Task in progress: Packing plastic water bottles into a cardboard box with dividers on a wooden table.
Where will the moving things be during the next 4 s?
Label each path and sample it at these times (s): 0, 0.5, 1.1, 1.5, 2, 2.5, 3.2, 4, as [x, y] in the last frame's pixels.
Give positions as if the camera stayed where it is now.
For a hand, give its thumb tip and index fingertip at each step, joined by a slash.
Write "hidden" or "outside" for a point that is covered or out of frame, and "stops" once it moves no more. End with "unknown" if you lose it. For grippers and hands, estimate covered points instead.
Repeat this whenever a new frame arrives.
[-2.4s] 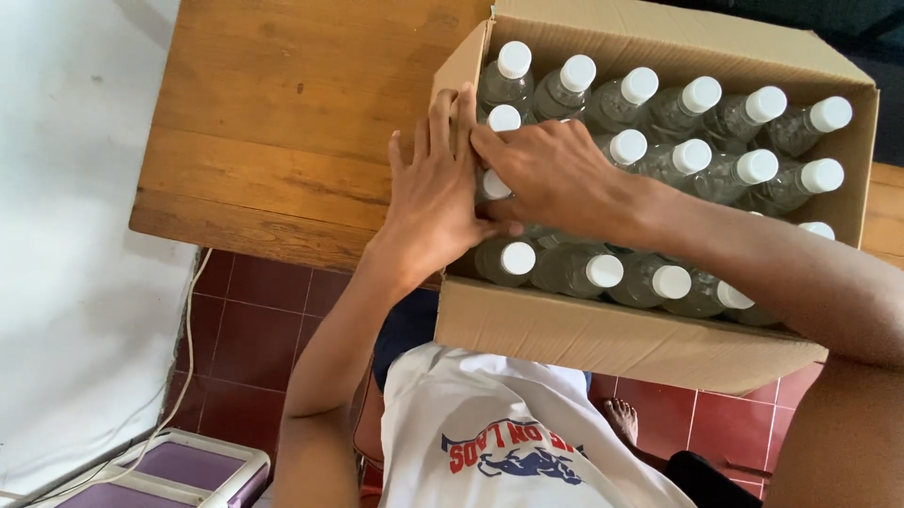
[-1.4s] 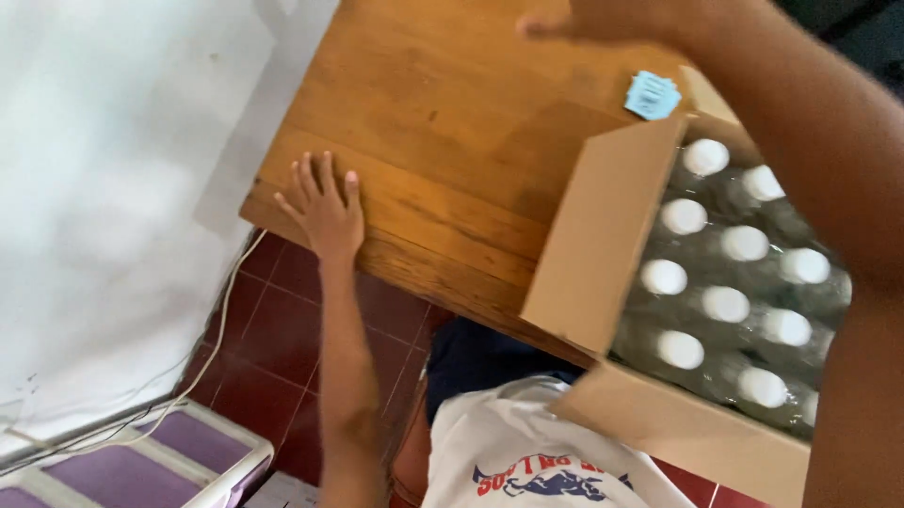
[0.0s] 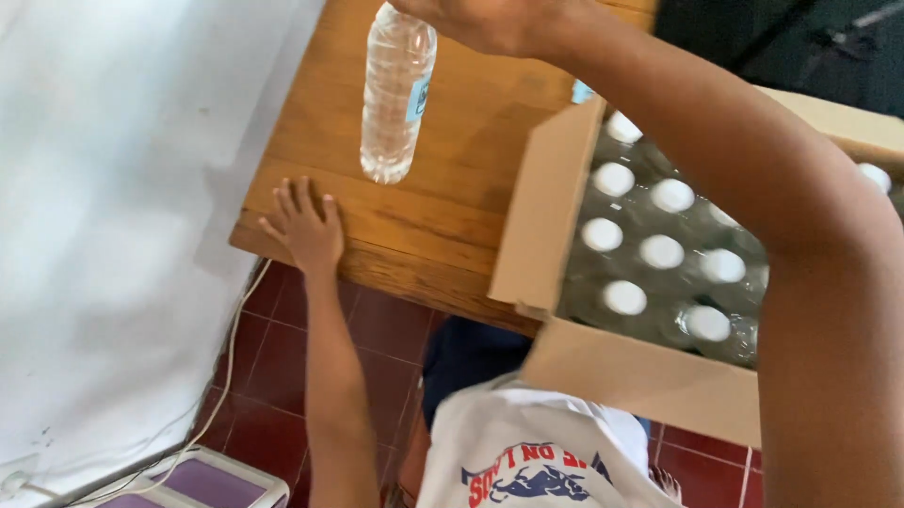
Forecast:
clear water bottle with blue label: [397, 93] [525, 141] [815, 249] [790, 237] [782, 237] [775, 237] [776, 321] [845, 289]
left hand: [323, 195]/[305, 179] [556, 158]/[558, 109] [828, 216]/[824, 131] [792, 224]/[788, 158] [762, 212]/[772, 153] [771, 228]/[755, 152] [790, 393]/[827, 274] [825, 361]/[864, 227]

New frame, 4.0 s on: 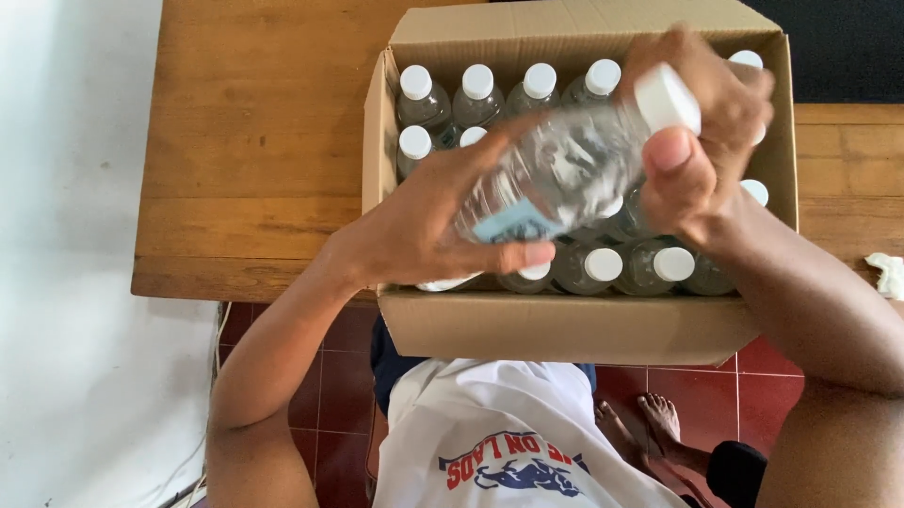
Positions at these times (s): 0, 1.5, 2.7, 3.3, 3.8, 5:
clear water bottle with blue label: [551, 183] [440, 183] [425, 234] [426, 246] [426, 255] [418, 267]
left hand: [542, 260]/[556, 116] [396, 240]/[389, 119] [410, 304]/[361, 196] [443, 289]/[394, 218] [436, 293]/[404, 234] [405, 317]/[293, 234]

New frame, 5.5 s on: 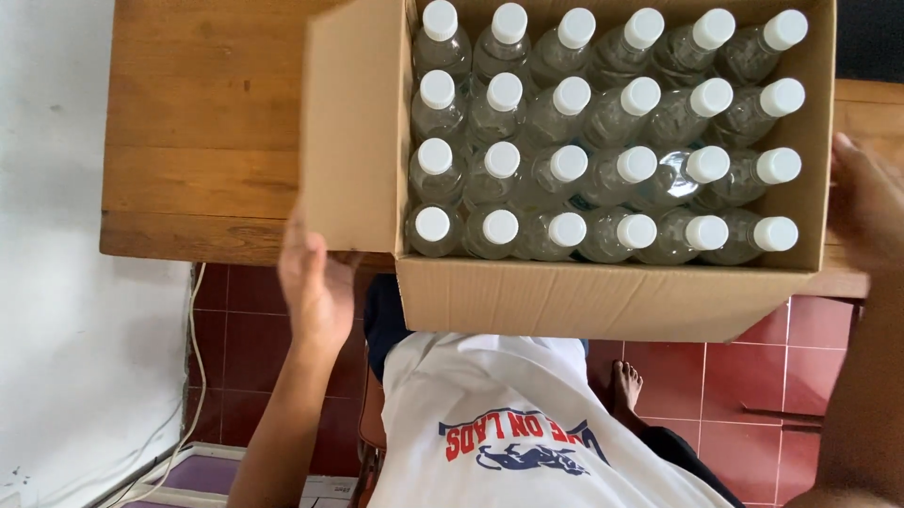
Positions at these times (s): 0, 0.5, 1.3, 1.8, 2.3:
cardboard box: [607, 148] [632, 155] [642, 108] [630, 88] [653, 62]
left hand: [316, 248]/[309, 197] [387, 304]/[459, 229] [442, 256]/[466, 242] [465, 250]/[471, 238] [446, 243]/[423, 218]

